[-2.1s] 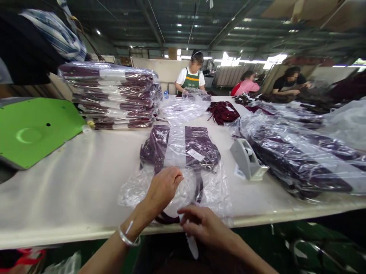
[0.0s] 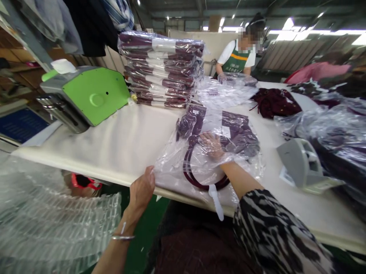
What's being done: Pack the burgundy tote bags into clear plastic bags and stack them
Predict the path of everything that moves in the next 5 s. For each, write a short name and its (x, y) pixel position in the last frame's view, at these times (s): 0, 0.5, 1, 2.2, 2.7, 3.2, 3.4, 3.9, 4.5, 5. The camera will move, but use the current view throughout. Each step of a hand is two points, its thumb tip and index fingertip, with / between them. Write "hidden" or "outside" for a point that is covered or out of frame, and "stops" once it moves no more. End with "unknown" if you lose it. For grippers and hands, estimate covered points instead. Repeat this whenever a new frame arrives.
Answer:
clear plastic bag: (209, 154) (210, 152) (211, 153) (209, 152) (212, 154) (211, 161) (211, 161) (211, 160) (211, 159) (208, 155)
left hand: (149, 175)/(150, 169) (202, 196)/(207, 188) (201, 180)/(201, 180) (212, 188)/(213, 187) (201, 180)/(193, 160) (143, 181)/(135, 170) (131, 178)/(119, 169) (150, 166)/(148, 169) (189, 140)/(189, 131) (182, 149)/(184, 142)
right hand: (202, 143)/(199, 136) (223, 199)/(209, 193) (205, 196)/(196, 191) (203, 163)/(202, 167) (248, 177)/(264, 164) (258, 244)/(266, 227) (285, 237)/(280, 236) (273, 220)/(268, 218) (248, 153)/(247, 142) (225, 149)/(227, 140)

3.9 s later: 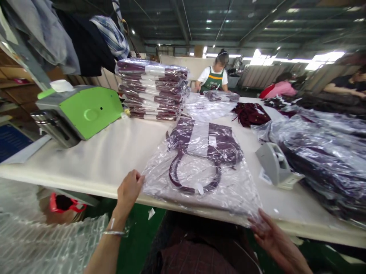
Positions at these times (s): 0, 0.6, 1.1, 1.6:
left hand: (143, 175)/(141, 179) (179, 148)/(179, 140) (173, 157)/(175, 151) (153, 168)/(154, 170)
right hand: (256, 215)/(254, 216) (230, 156)/(229, 147) (213, 155)/(215, 147) (202, 157)/(199, 151)

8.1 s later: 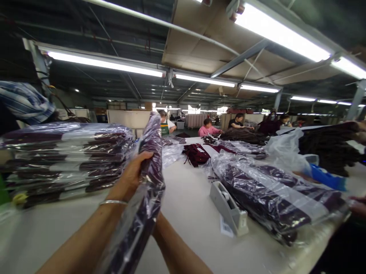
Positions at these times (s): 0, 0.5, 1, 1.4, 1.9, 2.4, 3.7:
clear plastic bag: hidden hidden (142, 257) (138, 251) (142, 268) (145, 257) (145, 257)

